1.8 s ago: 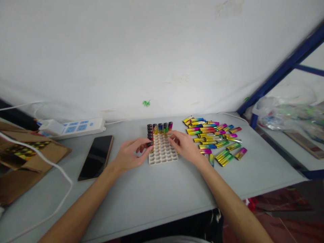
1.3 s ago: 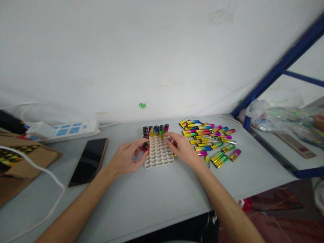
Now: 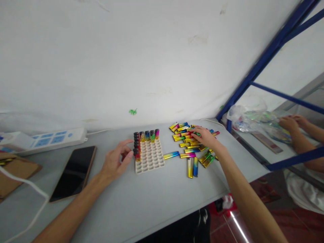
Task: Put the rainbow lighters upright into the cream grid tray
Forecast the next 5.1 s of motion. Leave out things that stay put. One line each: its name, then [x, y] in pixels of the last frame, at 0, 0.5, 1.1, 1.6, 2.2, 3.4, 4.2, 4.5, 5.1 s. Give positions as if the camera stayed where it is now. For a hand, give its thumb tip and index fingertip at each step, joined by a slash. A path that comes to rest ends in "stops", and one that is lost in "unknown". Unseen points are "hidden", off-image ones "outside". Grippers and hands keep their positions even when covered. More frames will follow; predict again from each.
red and gold lighter: [193, 135] [192, 132] [167, 133] [162, 145] [145, 150] [137, 157] stops
left hand: [132, 151]/[133, 142] [132, 151]/[133, 142] [129, 151]/[130, 149] [131, 152]/[132, 152] [141, 153]/[138, 150] [136, 158]/[138, 157] [133, 154]/[134, 145] [132, 151]/[133, 144] [135, 151]/[135, 144]
right hand: [192, 134]/[189, 132] [187, 134]/[188, 134] [166, 126]/[164, 130] [159, 137]/[162, 150] [145, 154]/[142, 147] [160, 142]/[157, 143] [161, 142]/[159, 143] [190, 134]/[187, 132] [191, 138]/[194, 138]

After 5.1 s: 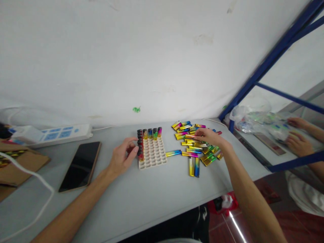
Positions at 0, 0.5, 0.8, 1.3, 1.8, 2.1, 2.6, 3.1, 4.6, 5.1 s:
red and gold lighter: [195, 137] [185, 124] [166, 139] [164, 143] [164, 144] [159, 139] [148, 146] [142, 157] [141, 158] [140, 159]
left hand: [138, 147]/[138, 141] [137, 146]/[137, 141] [134, 145]/[135, 140] [135, 145]/[136, 141] [135, 145]/[135, 141] [134, 142]/[134, 141] [145, 147]/[145, 142] [142, 151]/[140, 151] [143, 157]/[146, 153] [137, 146]/[138, 133]
right hand: [193, 137]/[195, 137] [189, 118]/[186, 120] [164, 131]/[162, 134] [158, 137]/[162, 149] [156, 141]/[160, 150] [157, 142]/[154, 136] [150, 151]/[152, 146] [165, 135]/[161, 139] [161, 138]/[161, 146] [156, 146]/[155, 145]

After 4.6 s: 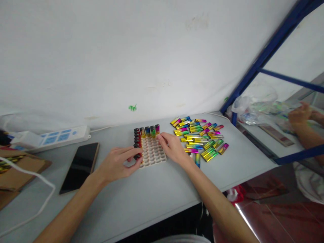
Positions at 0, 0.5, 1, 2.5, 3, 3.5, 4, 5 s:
red and gold lighter: hidden hidden hidden [171, 127] [165, 141] [160, 143] [143, 160] [139, 162]
left hand: [141, 156]/[144, 152] [134, 145]/[135, 132] [134, 144]/[138, 132] stops
right hand: [159, 136]/[159, 144] [155, 144]/[154, 143] [198, 125]/[195, 124] [167, 127]/[167, 133] [160, 139]/[166, 149] [154, 144]/[154, 143] [141, 165]/[144, 163] [135, 169]/[145, 163]

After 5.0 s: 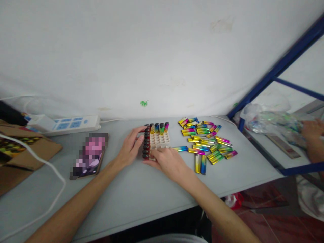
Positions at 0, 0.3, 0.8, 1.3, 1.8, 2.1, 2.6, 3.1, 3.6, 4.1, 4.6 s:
blue and gold lighter: [180, 148] [180, 148] [180, 146] [164, 169] [167, 163] [184, 148] [185, 143] stops
orange-gold lighter: hidden hidden hidden hidden hidden hidden [209, 139] [205, 134] [179, 125] [174, 134] [170, 131]
left hand: [143, 136]/[147, 128] [144, 137]/[148, 127] [145, 136]/[149, 127] [140, 124]/[145, 121] [145, 118]/[153, 121] [145, 120]/[151, 120] [140, 125]/[144, 125] [141, 126]/[145, 125] stops
right hand: [143, 163]/[151, 159] [181, 148]/[181, 145] [182, 149]/[182, 146] [167, 174]/[163, 167] [165, 168]/[163, 163] [181, 151]/[180, 148] [204, 137]/[202, 135] [201, 134]/[202, 133] [178, 120]/[175, 121] [169, 132]/[174, 142] [166, 133]/[168, 135]

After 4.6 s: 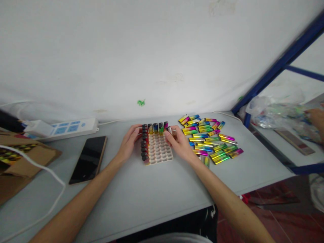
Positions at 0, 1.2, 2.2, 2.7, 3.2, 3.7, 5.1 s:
orange-gold lighter: [170, 132] [152, 133] [150, 130] stops
orange-gold lighter: hidden hidden [202, 137] [202, 127] [179, 129] [170, 138] [153, 135]
right hand: [165, 133]/[167, 135] [152, 134]/[154, 138] [196, 140]/[196, 139] [196, 126]/[196, 127] [176, 119]/[173, 125] [169, 131]/[171, 144] [154, 135]/[155, 137]

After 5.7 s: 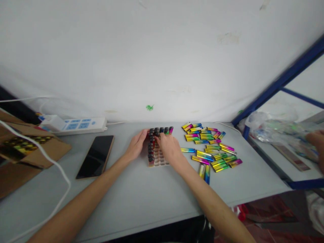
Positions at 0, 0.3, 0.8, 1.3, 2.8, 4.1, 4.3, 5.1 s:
orange-gold lighter: hidden hidden [216, 147] [226, 148] [177, 143] [161, 140] [159, 141] [156, 141]
right hand: [156, 138]/[159, 139] [161, 143]/[162, 142] [223, 150]/[221, 150] [224, 152]/[221, 150] [175, 134]/[178, 149] [158, 139]/[161, 139] [156, 141]/[158, 139] [157, 142]/[158, 141]

